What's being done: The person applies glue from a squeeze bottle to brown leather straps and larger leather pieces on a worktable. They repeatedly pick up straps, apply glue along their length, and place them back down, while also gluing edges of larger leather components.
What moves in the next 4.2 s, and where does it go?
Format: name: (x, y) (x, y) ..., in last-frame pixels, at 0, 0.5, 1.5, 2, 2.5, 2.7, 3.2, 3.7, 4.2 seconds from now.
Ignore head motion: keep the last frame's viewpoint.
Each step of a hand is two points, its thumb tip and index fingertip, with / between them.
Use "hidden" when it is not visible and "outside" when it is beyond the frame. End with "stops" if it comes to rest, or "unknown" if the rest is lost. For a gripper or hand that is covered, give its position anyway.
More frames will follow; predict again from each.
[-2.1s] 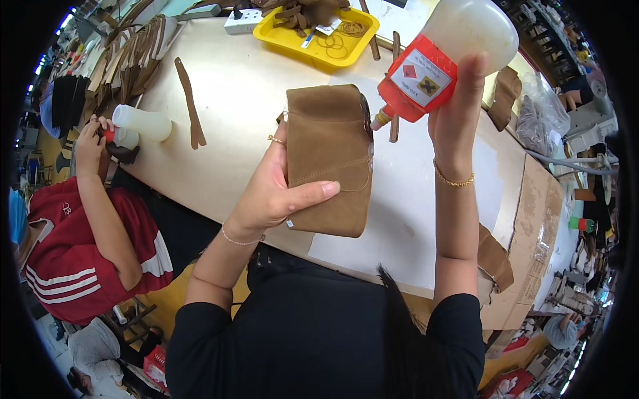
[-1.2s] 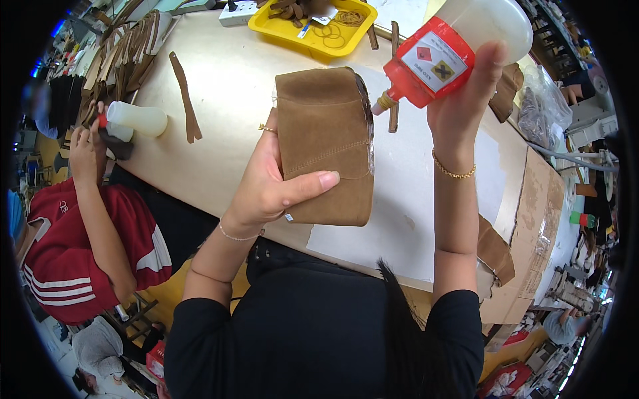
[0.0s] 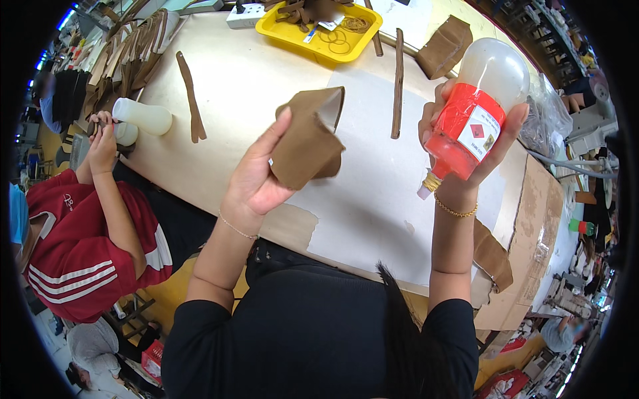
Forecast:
glue squeeze bottle with red label: (477, 112) (492, 61) (465, 79) (462, 120) (472, 135) (506, 157) (499, 212) (488, 218) (491, 215)
wide brown leather piece: (310, 138) (330, 136) (332, 154) (326, 150) (327, 148) (325, 139) (451, 68) (519, 46) (501, 64)
left hand: (281, 116)/(308, 110) (345, 194)/(335, 118) (346, 216)/(338, 129) (342, 211)/(327, 120) (340, 204)/(323, 118) (318, 193)/(306, 108) outside/(511, 6) (523, 36)/(520, 36) (496, 82)/(485, 67)
right hand: (527, 114)/(452, 83) (549, 86)/(489, 28) (507, 105)/(458, 44) (517, 162)/(457, 71) (521, 187)/(460, 93) (542, 191)/(490, 131) (516, 223)/(499, 201) (504, 232)/(485, 206) (507, 226)/(491, 204)

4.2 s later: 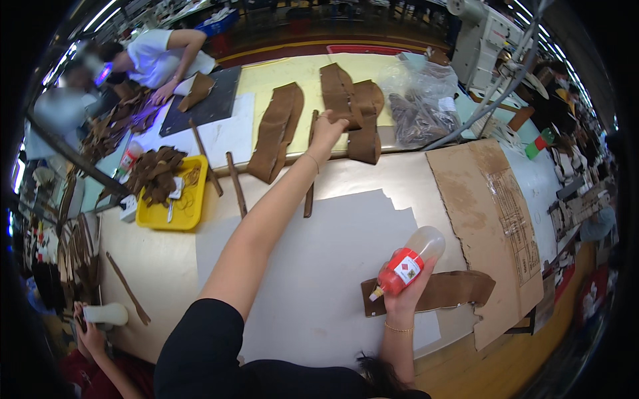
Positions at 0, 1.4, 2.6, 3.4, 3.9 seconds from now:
glue squeeze bottle with red label: (410, 261) (395, 248) stops
brown leather strap with forked end: (127, 287) (129, 286) outside (136, 325) (138, 323)
left hand: (345, 119)/(330, 111) (145, 309)/(144, 312) outside (92, 344)/(91, 325) (110, 309)/(116, 306)
right hand: (437, 257)/(405, 251) (420, 241)/(394, 233) stops

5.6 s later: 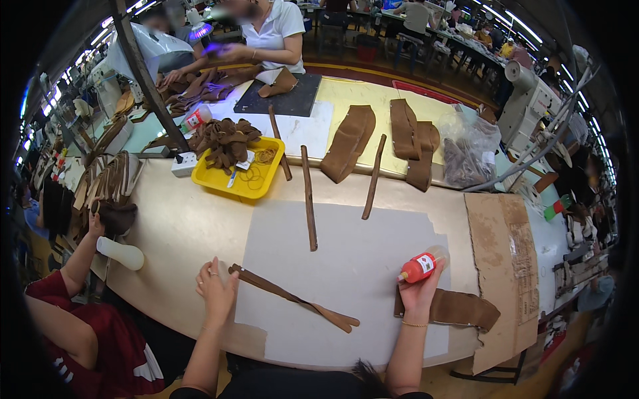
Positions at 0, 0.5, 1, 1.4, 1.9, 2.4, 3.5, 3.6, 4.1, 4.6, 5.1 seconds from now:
brown leather strap with forked end: (295, 298) (295, 298) (296, 297) (296, 299) (296, 299) (298, 299) (287, 279) stops
left hand: (235, 276)/(215, 261) (232, 272)/(218, 258) (235, 274)/(227, 262) (234, 274)/(229, 267) (235, 275)/(232, 269) (235, 274)/(232, 269) (257, 231)/(255, 213) (254, 235)/(252, 217) (244, 242)/(240, 230) stops

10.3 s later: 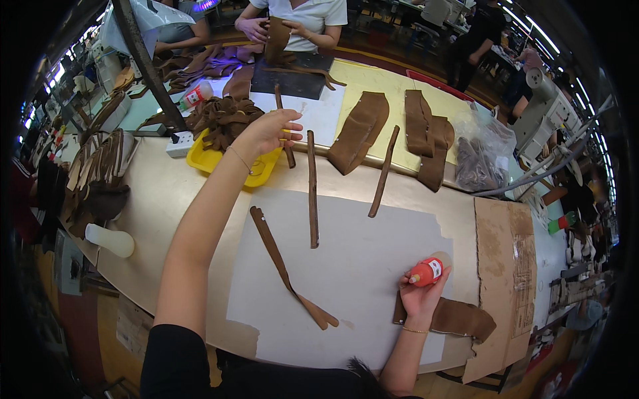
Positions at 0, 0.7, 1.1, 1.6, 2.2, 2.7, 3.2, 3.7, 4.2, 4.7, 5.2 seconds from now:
left hand: (299, 113)/(297, 115) (285, 115)/(287, 121) (282, 115)/(287, 120) (280, 116)/(282, 120) (260, 120)/(265, 122) (261, 121)/(265, 124) (248, 114)/(256, 118) (294, 78)/(287, 77) (309, 110)/(310, 82) (329, 124)/(322, 101) (318, 129)/(314, 102)

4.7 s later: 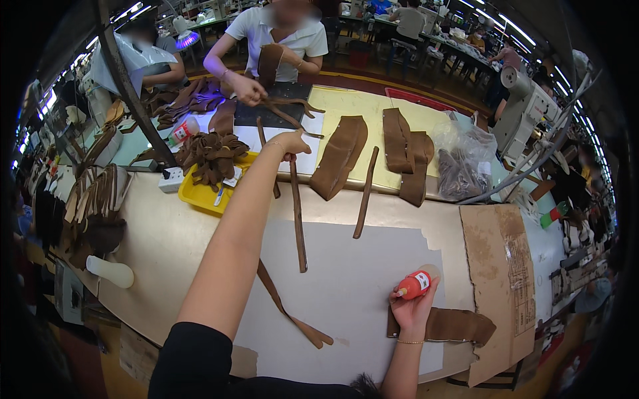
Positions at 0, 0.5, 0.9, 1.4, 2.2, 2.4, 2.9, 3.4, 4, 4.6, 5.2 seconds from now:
glue squeeze bottle with red label: (417, 283) (417, 281) (417, 281) (416, 282) (416, 282) (416, 281) (417, 282) (406, 278) (319, 299) (420, 277) (379, 314)
curled brown leather strap: hidden hidden hidden hidden (267, 83) (265, 107) (239, 123) (146, 245) (194, 311) (196, 303) (195, 313)
narrow brown leather strap: hidden hidden hidden hidden (269, 85) (271, 113) (251, 120) (150, 232) (240, 301) (374, 274) (327, 297)
left hand: (309, 152)/(301, 130) (299, 157)/(293, 131) (297, 149)/(292, 123) (295, 142)/(291, 121) (280, 87)/(250, 89) (267, 85)/(248, 86) (228, 80)/(236, 81) (145, 220)/(161, 196) (213, 310)/(225, 300) (211, 322)/(193, 307) (303, 259)/(321, 261)
right hand: (439, 277)/(416, 274) (439, 277)/(417, 272) (440, 276)/(417, 273) (439, 277)/(418, 271) (439, 277)/(416, 273) (439, 276)/(416, 272) (440, 277)/(417, 273) (429, 267)/(397, 272) (345, 275)/(297, 304) (457, 257)/(398, 269) (409, 296)/(355, 312)

